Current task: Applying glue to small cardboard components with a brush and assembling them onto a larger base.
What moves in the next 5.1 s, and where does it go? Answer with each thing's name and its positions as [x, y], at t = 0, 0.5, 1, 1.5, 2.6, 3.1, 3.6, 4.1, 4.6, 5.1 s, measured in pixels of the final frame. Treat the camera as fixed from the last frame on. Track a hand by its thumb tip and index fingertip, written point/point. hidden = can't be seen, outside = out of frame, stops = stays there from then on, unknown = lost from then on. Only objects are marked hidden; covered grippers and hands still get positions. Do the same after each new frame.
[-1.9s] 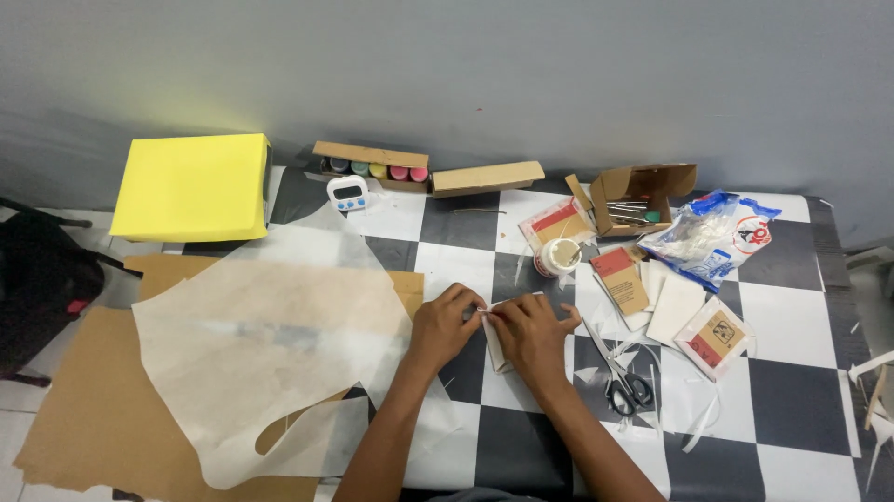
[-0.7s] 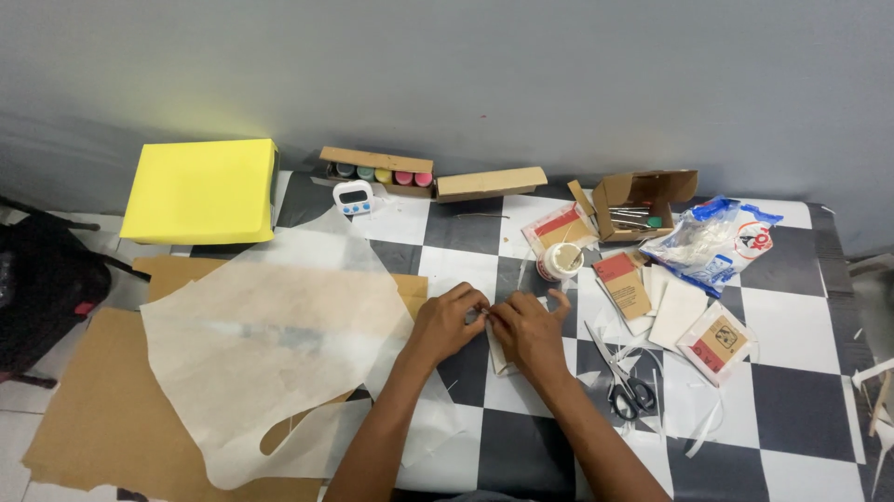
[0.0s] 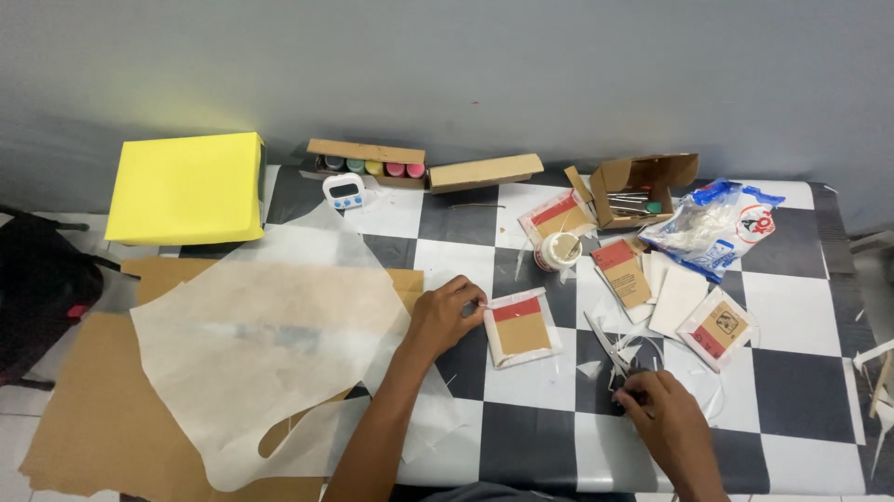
black-handled scissors: [619, 364] [620, 372] [574, 347] [534, 326] [522, 324] [522, 327] [556, 319] [622, 364] [612, 362] [623, 370]
left hand: [484, 308]/[479, 303] [483, 308]/[479, 304] [482, 307]/[480, 304] [479, 305]/[480, 304] [472, 306]/[477, 303] [476, 302]/[475, 302] [436, 291]/[439, 289] [421, 292]/[421, 279] [499, 334]/[498, 313] [514, 349]/[503, 310]
right hand: [617, 397]/[625, 391] [631, 408]/[641, 383] [584, 373]/[588, 348] [556, 357]/[562, 329] [542, 344]/[539, 324] [537, 346]/[538, 330] [563, 339]/[572, 327] [627, 391]/[641, 376] [588, 374]/[594, 359] [547, 373]/[537, 354]

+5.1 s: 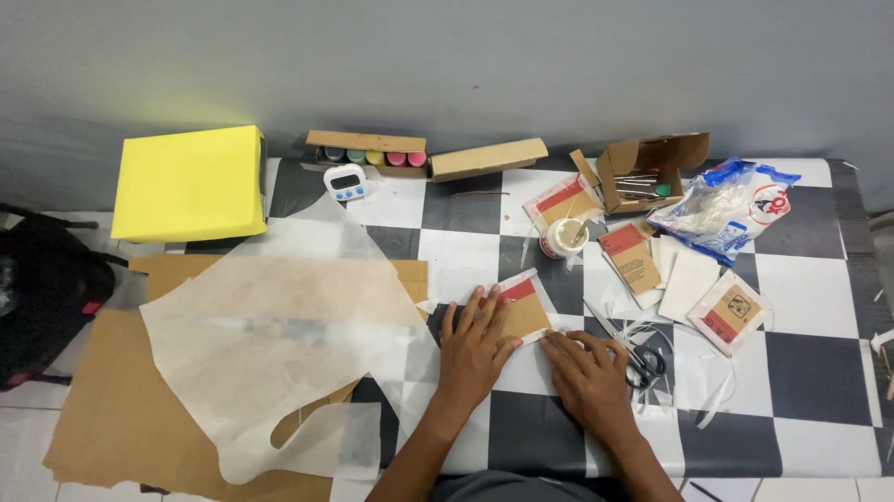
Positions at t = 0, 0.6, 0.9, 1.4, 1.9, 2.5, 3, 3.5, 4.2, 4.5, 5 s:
left hand: [520, 338]/[508, 299] [517, 341]/[509, 299] [516, 342]/[507, 297] [510, 344]/[506, 296] stops
right hand: [554, 361]/[544, 342] [553, 356]/[545, 334] [560, 352]/[558, 328] [560, 348]/[553, 326] [550, 360]/[521, 342] [560, 356]/[540, 336] [545, 320]/[516, 301] [558, 337]/[518, 319] [552, 353]/[516, 349] [567, 351]/[534, 343] [574, 342]/[548, 328]

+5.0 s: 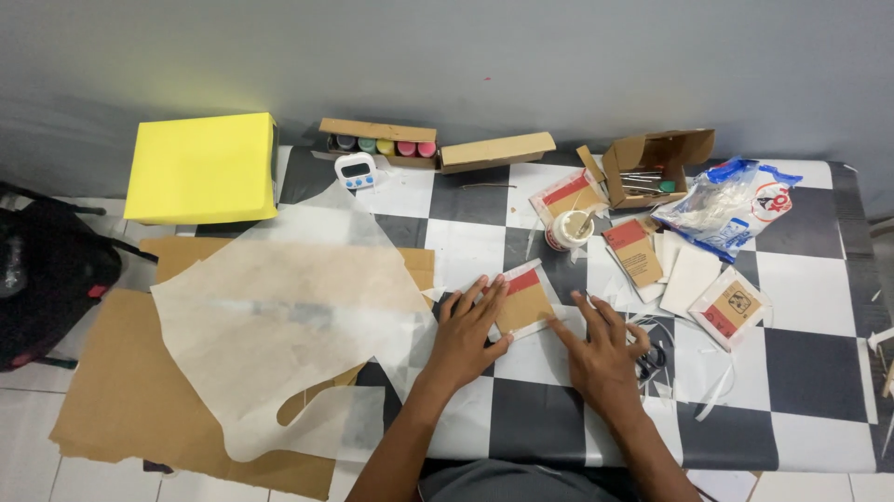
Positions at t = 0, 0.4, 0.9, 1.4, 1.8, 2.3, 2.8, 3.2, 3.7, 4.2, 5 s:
cardboard square with red stripe and white border: [524, 300] [525, 299] [490, 300] [504, 303] [501, 305] [503, 307] [503, 310] [501, 309] [500, 311] [502, 311] [511, 307]
left hand: [511, 336]/[507, 282] [500, 326]/[519, 274] [477, 309]/[457, 275] [493, 307]/[491, 252] [495, 304]/[491, 255] [495, 305]/[496, 275] [494, 305]/[497, 285] [493, 301]/[496, 288] [493, 302]/[494, 288] [492, 303]/[497, 286] [521, 277]/[514, 228]
right hand: [575, 331]/[549, 316] [551, 338]/[537, 309] [489, 348]/[494, 322] [528, 294]/[535, 272] [509, 288]/[510, 271] [508, 288]/[510, 279] [506, 288]/[509, 283] [506, 289]/[506, 281] [505, 290]/[500, 282] [508, 290]/[498, 281] [581, 219]/[605, 190]

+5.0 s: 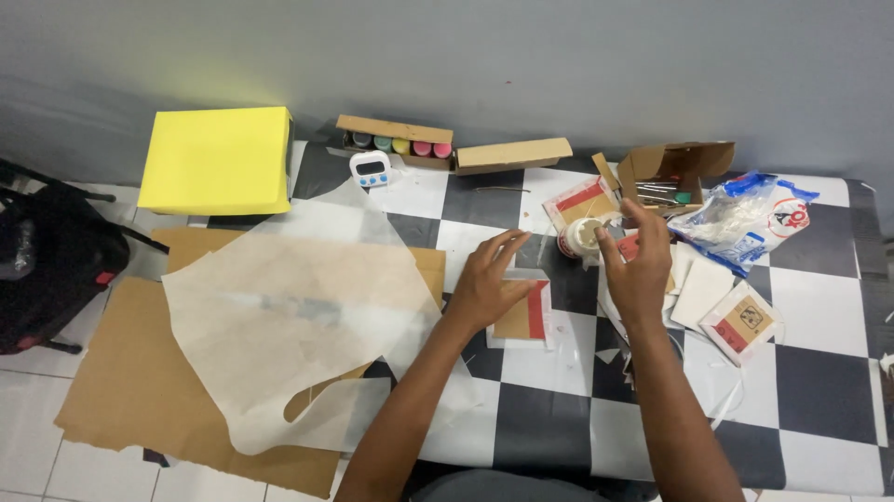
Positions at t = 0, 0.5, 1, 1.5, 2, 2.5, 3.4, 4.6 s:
left hand: [535, 284]/[531, 235] [583, 266]/[586, 221] [582, 264]/[586, 215] stops
right hand: [600, 229]/[626, 201] [597, 235]/[604, 231] [597, 231]/[603, 233] [596, 241]/[595, 242] [595, 232]/[592, 235] [600, 238]/[598, 238] [601, 235]/[606, 235] [624, 232]/[630, 233]

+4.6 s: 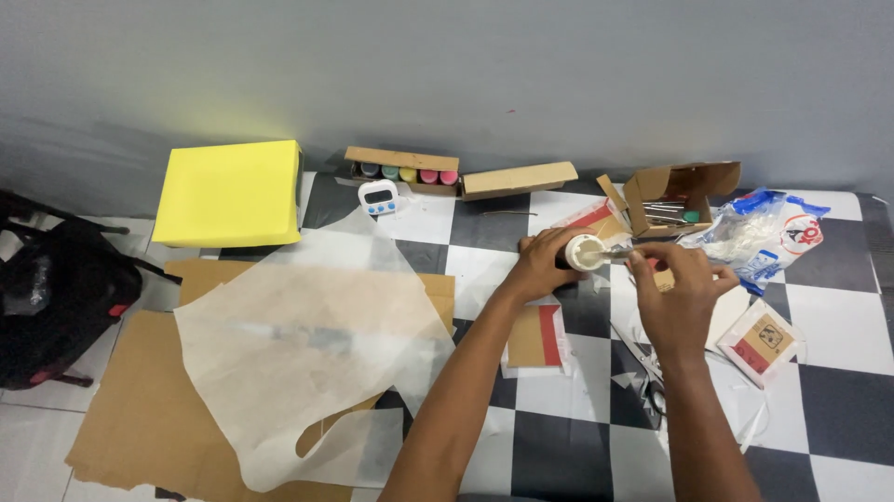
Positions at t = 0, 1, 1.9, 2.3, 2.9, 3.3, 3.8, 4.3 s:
thin glue applicator brush: [622, 255] [616, 315] [531, 319] [536, 319] [546, 318] [550, 320] [558, 318] [565, 316]
left hand: [588, 281]/[591, 232] [501, 298]/[501, 259] [518, 340]/[503, 286] stops
right hand: [632, 252]/[639, 253] [659, 326]/[654, 321] [555, 335]/[547, 325] [562, 336]/[554, 326] [573, 339]/[568, 328] [577, 340]/[574, 327] [581, 335]/[580, 324] [593, 334]/[593, 320]

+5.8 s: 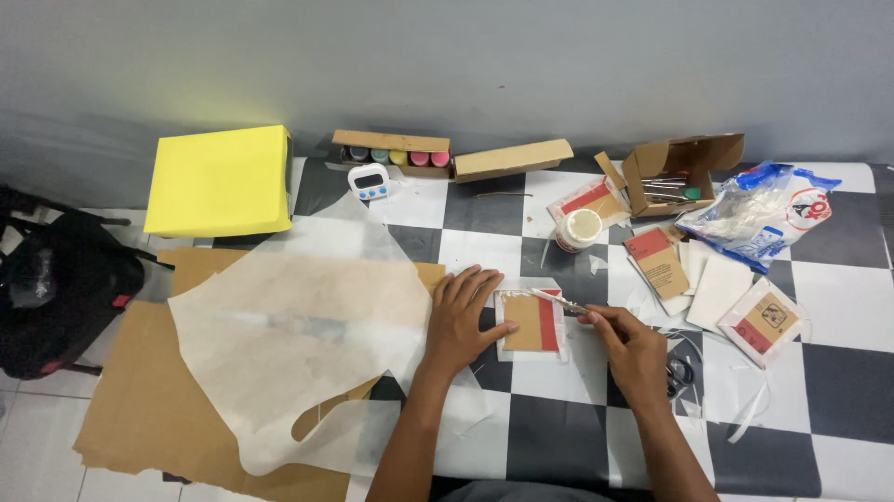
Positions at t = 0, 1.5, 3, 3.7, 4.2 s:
thin glue applicator brush: [563, 303] [564, 307] [581, 306] stops
right hand: [593, 316]/[588, 308] [591, 330]/[589, 318] [608, 326]/[602, 319] [602, 334]/[603, 318] [609, 325]/[604, 317]

